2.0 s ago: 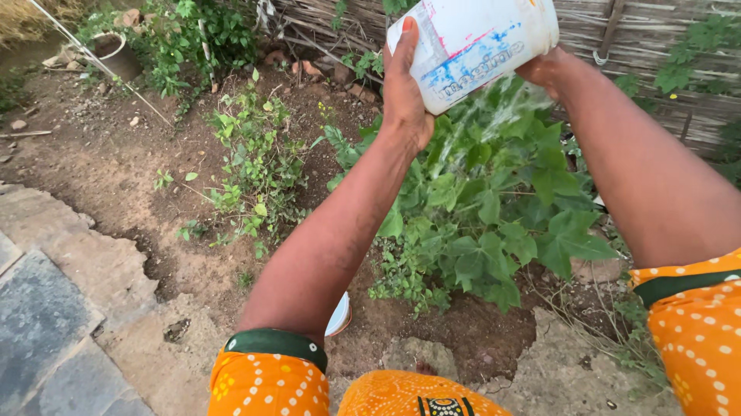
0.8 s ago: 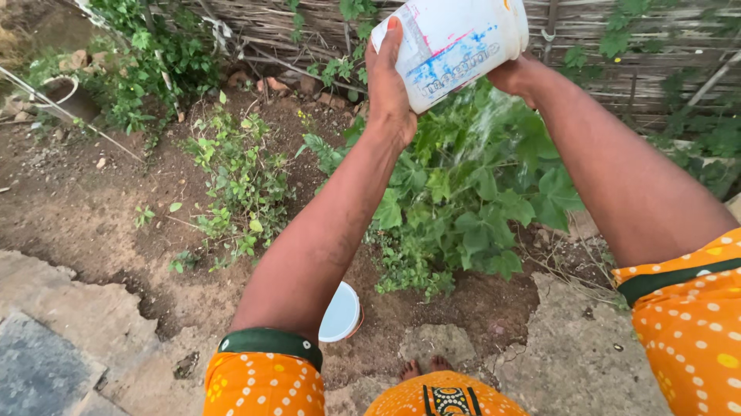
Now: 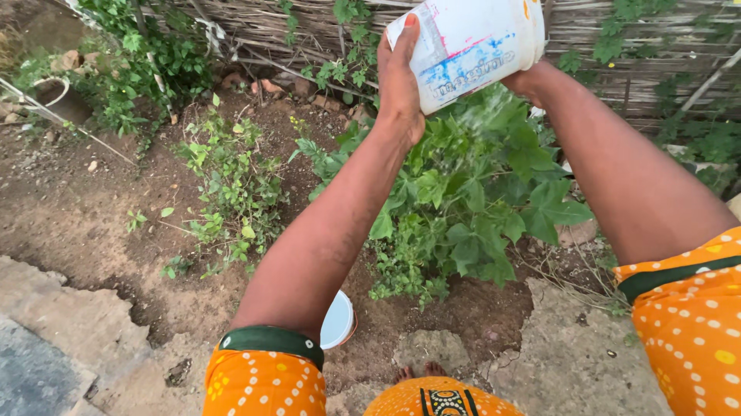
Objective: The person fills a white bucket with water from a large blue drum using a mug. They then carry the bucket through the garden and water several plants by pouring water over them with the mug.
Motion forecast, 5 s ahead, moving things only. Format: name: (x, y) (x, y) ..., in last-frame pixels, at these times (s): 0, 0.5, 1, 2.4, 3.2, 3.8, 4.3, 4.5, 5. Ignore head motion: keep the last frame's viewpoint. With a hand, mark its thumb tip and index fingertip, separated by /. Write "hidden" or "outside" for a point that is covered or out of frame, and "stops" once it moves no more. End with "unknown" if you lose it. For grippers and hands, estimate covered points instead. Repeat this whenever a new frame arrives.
white paint-stained plastic mug: (467, 45) (484, 41) (466, 27) (377, 35) (458, 35) (479, 37) (464, 35) stops
left hand: (410, 20)/(416, 16) (427, 21)/(417, 18) (410, 8)/(387, 3) (328, 23)/(302, 17) (411, 18)/(379, 6) (437, 20)/(405, 6) (425, 19)/(390, 6) (428, 17)/(395, 7) (439, 18)/(394, 7)
right hand: (479, 65)/(471, 54) (487, 65)/(479, 56) (480, 53)/(476, 43) (393, 71)/(385, 61) (468, 64)/(461, 49) (486, 77)/(483, 65) (467, 78)/(463, 68) (465, 73)/(463, 63) (470, 68)/(467, 52)

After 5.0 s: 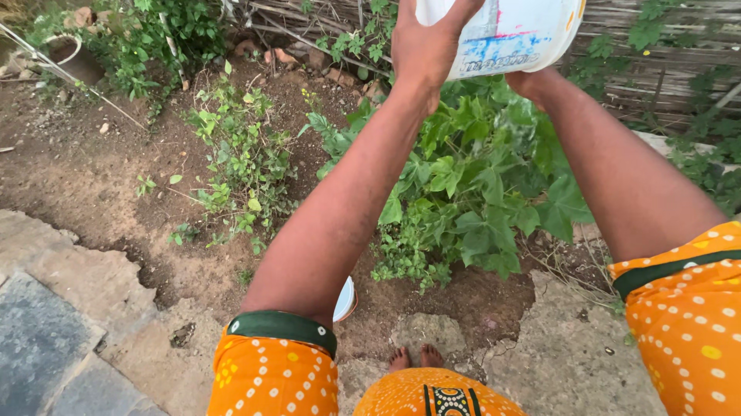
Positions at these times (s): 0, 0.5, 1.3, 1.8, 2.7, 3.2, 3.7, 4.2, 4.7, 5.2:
white paint-stained plastic mug: (507, 21) (508, 25) (376, 95) (341, 182) (349, 292) (351, 304) (353, 300) (349, 292) (337, 258) (328, 221)
left hand: outside (488, 10)/outside (338, 96)/(315, 110) (280, 204)/(276, 210) (311, 280)/(299, 276) (321, 282)/(308, 275) (324, 283)/(311, 277) (320, 285)/(307, 278) (310, 267)/(295, 261) (305, 230)/(299, 231)
right hand: (502, 54)/(500, 37) (497, 64)/(496, 48) (429, 51)/(420, 64) (340, 196)/(341, 190) (349, 296)/(353, 293) (353, 297)/(359, 295) (355, 297)/(359, 293) (353, 298)/(355, 297) (344, 267)/(344, 263) (333, 224)/(335, 216)

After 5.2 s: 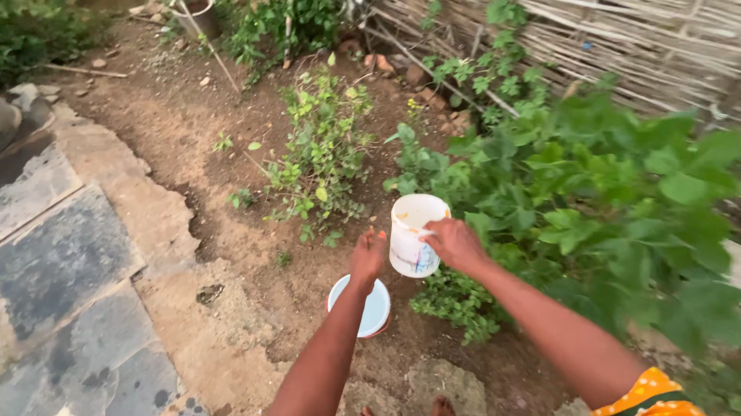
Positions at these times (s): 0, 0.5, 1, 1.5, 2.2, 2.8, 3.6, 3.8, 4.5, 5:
white paint-stained plastic mug: (417, 235) (481, 187) (548, 155) (600, 121) (635, 99) (620, 97) (630, 97) (624, 97) (629, 97) (679, 116)
left hand: (382, 235)/(371, 233) (412, 206)/(454, 201) (469, 150)/(519, 145) (520, 104)/(565, 104) (556, 67)/(599, 79) (548, 67)/(584, 76) (561, 59)/(590, 75) (558, 60)/(584, 72) (569, 59)/(553, 68) (619, 69)/(599, 73)
right hand: (422, 239)/(425, 231) (506, 183)/(514, 170) (637, 125)/(622, 119) (660, 136)/(682, 108) (634, 135)/(650, 96) (633, 128)/(654, 89) (634, 117)/(628, 91) (633, 123)/(627, 102) (633, 119)/(632, 100) (657, 130)/(656, 111)

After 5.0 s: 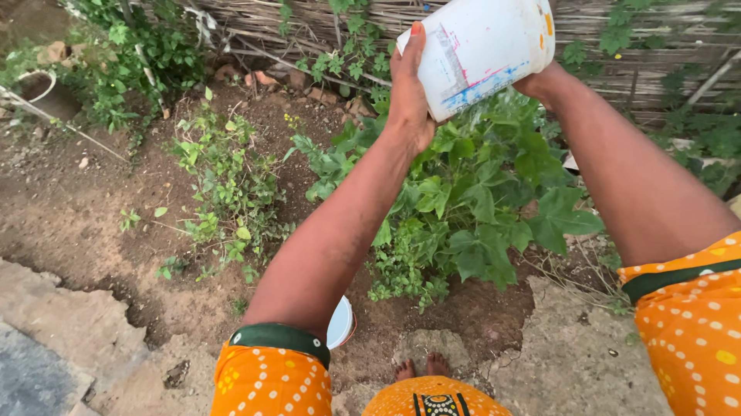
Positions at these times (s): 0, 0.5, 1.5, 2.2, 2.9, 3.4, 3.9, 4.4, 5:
white paint-stained plastic mug: (479, 52) (524, 67) (471, 56) (388, 52) (311, 76) (310, 87) (369, 87) (427, 83) (468, 82)
left hand: (415, 32)/(418, 36) (467, 45)/(463, 48) (414, 37)/(410, 40) (328, 43)/(321, 54) (252, 72)/(251, 82) (248, 80)/(255, 86) (311, 73)/(311, 77) (373, 62)/(370, 65) (416, 56)/(402, 59)
right hand: (492, 62)/(487, 47) (534, 70)/(524, 61) (486, 72)/(479, 59) (408, 72)/(399, 57) (350, 92)/(332, 79) (348, 108)/(334, 93) (387, 110)/(374, 90) (431, 107)/(421, 85) (469, 97)/(460, 83)

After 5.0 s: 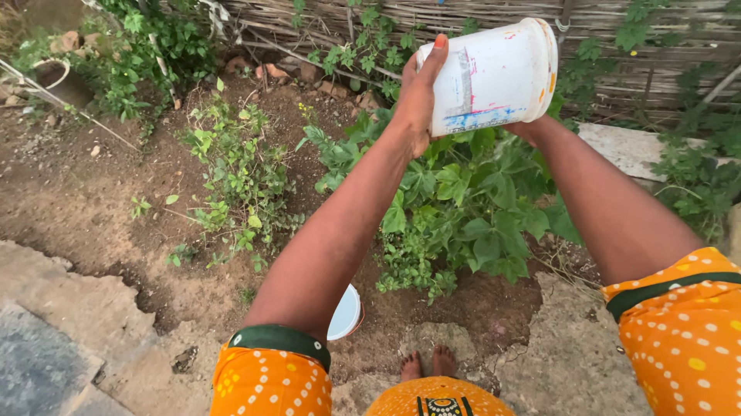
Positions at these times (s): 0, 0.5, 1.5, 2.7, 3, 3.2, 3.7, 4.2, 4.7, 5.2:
white paint-stained plastic mug: (490, 79) (502, 75) (484, 82) (484, 80) (483, 80) (464, 86) (357, 156) (307, 225) (342, 281) (350, 298)
left hand: (440, 50)/(423, 54) (453, 44)/(444, 48) (443, 49)/(424, 53) (459, 58)/(405, 51) (469, 66)/(403, 43) (448, 71)/(380, 58) (339, 152)/(283, 168) (282, 232)/(266, 240) (279, 292)/(283, 292) (296, 303)/(305, 299)
right hand: (487, 95)/(478, 80) (491, 107)/(488, 88) (482, 114)/(472, 96) (468, 110)/(459, 90) (469, 113)/(461, 94) (464, 123)/(451, 108) (410, 170)/(404, 128) (344, 232)/(339, 223) (354, 288)/(352, 283) (356, 305)/(358, 302)

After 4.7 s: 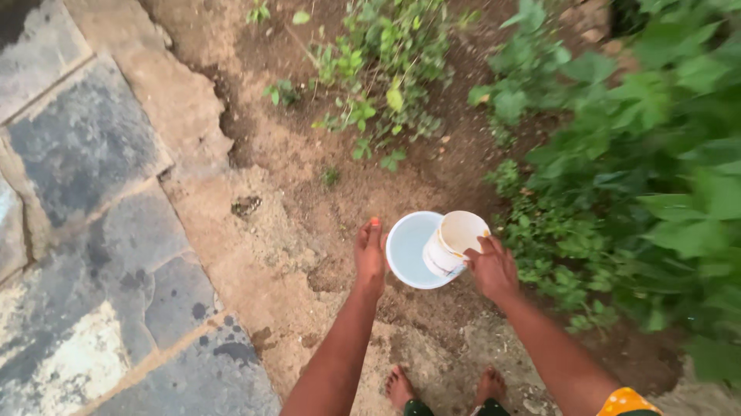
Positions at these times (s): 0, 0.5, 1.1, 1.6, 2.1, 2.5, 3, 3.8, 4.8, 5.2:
white paint-stained plastic mug: (455, 244) (434, 248) (425, 246) (424, 247) (430, 249) (440, 250) (454, 224) outside hidden hidden
left hand: (375, 223)/(377, 221) (378, 231)/(386, 227) (394, 227)/(402, 225) (397, 224)/(405, 226) (396, 225)/(404, 228) (391, 229)/(399, 231) (404, 221)/(407, 217) (563, 203)/(676, 194) unknown
right hand: (469, 263)/(467, 253) (438, 260)/(442, 258) (436, 252)/(443, 254) (432, 254)/(440, 258) (434, 261)/(437, 258) (441, 265)/(445, 263) (463, 241)/(462, 234) outside outside outside

